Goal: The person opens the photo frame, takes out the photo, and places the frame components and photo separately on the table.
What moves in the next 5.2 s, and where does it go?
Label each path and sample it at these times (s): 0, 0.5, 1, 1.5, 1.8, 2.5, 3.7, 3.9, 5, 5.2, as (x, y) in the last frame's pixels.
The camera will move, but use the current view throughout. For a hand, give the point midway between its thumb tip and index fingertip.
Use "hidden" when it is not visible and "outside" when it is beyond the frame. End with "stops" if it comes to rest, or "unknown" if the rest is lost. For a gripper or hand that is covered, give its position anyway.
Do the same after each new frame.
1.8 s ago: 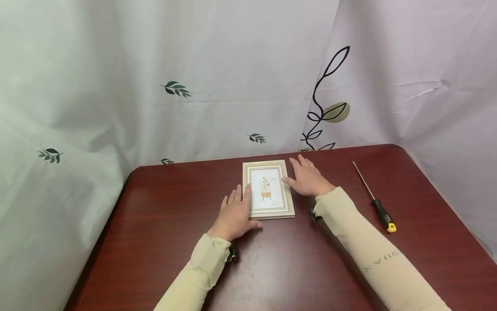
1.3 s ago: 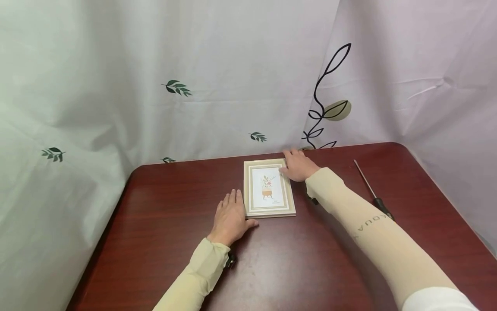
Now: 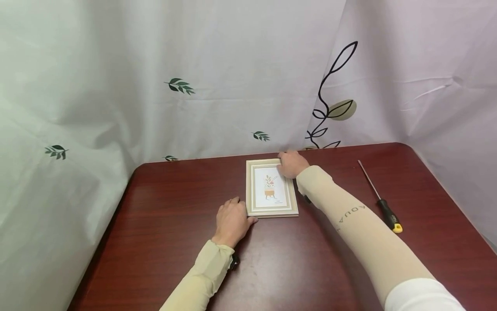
cream photo frame: (271, 187) (270, 186) (268, 182) (268, 179) (267, 177) (264, 171) (268, 166) (267, 167) (272, 168) (272, 168)
left hand: (246, 217) (248, 217) (246, 207) (244, 202) (243, 198) (243, 187) (259, 192) (260, 194) (261, 199) (261, 201)
right hand: (277, 160) (275, 159) (275, 154) (277, 150) (278, 149) (279, 144) (276, 143) (273, 142) (271, 131) (271, 133)

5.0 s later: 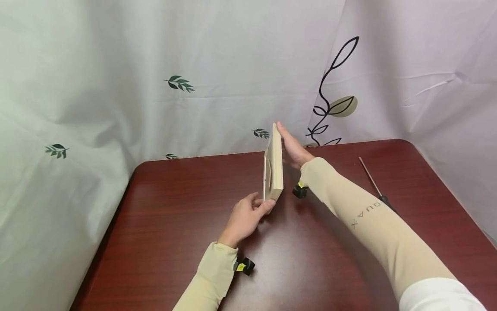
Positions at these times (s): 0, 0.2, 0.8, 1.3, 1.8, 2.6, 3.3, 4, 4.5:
cream photo frame: (273, 166) (273, 166) (274, 167) (273, 166) (275, 168) (277, 173) (279, 178) stops
left hand: (262, 196) (262, 199) (257, 201) (253, 200) (254, 201) (255, 201) (257, 202) (258, 205) (259, 206)
right hand: (272, 128) (271, 131) (277, 126) (282, 126) (286, 129) (291, 140) (293, 151) (292, 155) (292, 156)

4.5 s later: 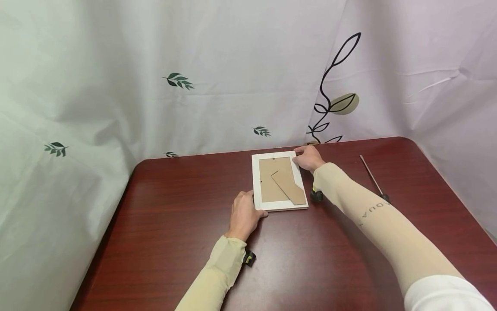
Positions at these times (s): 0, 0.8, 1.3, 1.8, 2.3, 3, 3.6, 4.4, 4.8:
screwdriver with black and yellow handle: (382, 193) (382, 193) (382, 193) (360, 189) (313, 185) (284, 179) (286, 180) (288, 185) (290, 190)
left hand: (259, 205) (252, 179) (259, 183) stops
right hand: (292, 155) (321, 159) (382, 200) (391, 203) (342, 198) (303, 197) stops

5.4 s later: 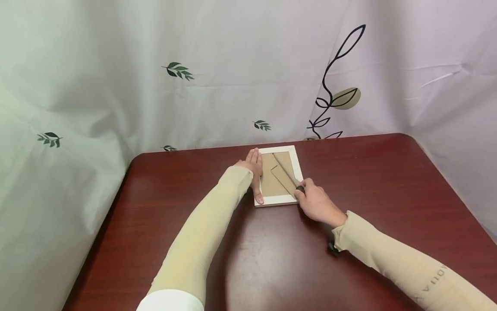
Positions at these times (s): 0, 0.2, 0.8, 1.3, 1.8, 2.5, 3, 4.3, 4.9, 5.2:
screwdriver with black and yellow handle: (297, 187) (296, 187) (295, 188) (295, 187) (296, 187) (295, 186) (296, 185) (297, 151) (287, 148) (284, 150)
left hand: (258, 176) (258, 177) (258, 177) (258, 177) (258, 177) (259, 177) (258, 177) (259, 177) (268, 193) (274, 210)
right hand: (297, 190) (295, 190) (294, 190) (294, 189) (295, 189) (294, 189) (294, 187) (295, 156) (286, 152) (281, 150)

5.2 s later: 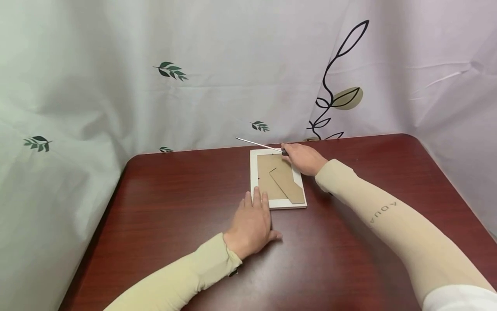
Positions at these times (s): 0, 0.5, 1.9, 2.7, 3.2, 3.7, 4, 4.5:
screwdriver with black and yellow handle: (283, 151) (283, 157) (293, 160) (296, 163) (298, 166) (300, 169) (301, 172) (300, 177)
left hand: (271, 216) (271, 218) (266, 215) (260, 208) (259, 205) (258, 201) (256, 196) (252, 188)
right hand: (280, 152) (281, 154) (291, 158) (296, 164) (299, 164) (302, 172) (304, 174) (305, 180)

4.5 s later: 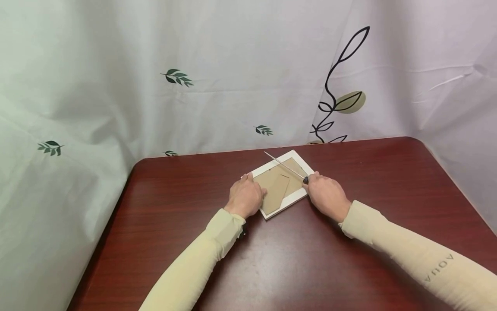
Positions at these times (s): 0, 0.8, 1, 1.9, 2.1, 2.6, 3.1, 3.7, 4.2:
screwdriver with black and yellow handle: (304, 180) (304, 185) (304, 186) (304, 188) (304, 188) (312, 187) (309, 197) (305, 201) (303, 201)
left hand: (256, 191) (256, 182) (256, 181) (254, 183) (255, 179) (263, 176) (268, 177) unknown
right hand: (309, 182) (307, 194) (307, 194) (307, 196) (308, 196) (314, 194) (308, 208) (304, 212) (302, 212)

